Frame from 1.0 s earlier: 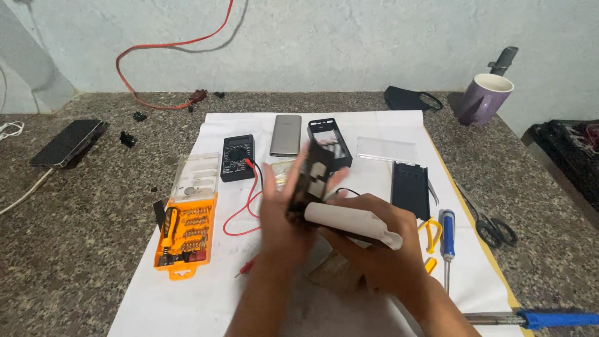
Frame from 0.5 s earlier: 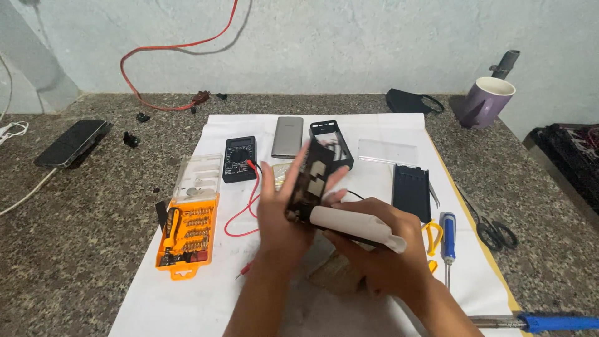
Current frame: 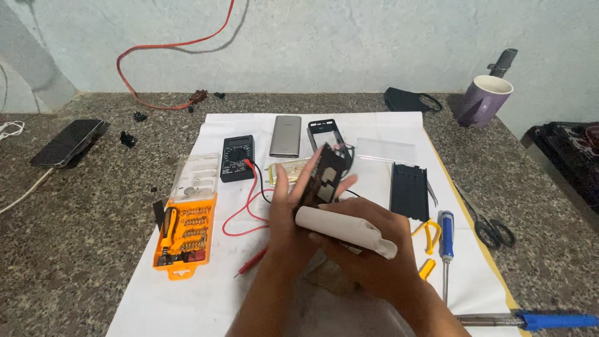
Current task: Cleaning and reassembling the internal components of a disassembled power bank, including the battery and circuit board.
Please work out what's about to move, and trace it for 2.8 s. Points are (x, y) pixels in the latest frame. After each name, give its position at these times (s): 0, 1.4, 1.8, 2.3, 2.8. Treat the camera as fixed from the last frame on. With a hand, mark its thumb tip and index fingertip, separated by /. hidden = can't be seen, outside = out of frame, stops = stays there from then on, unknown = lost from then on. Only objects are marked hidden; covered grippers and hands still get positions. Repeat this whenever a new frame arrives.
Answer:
black power bank internal assembly: (324, 183) (340, 188) (338, 196) (339, 203) (345, 210)
white-handled cleaning brush: (345, 230) (390, 210) (381, 220) (395, 206) (416, 199)
left hand: (272, 163)/(317, 145) (329, 205)/(343, 161) (328, 215)/(346, 162) (329, 217)/(352, 169) (335, 221)/(361, 180)
right hand: (318, 238)/(326, 209) (362, 208)/(373, 188) (355, 216)/(367, 193) (362, 209)/(375, 186) (385, 201)/(390, 183)

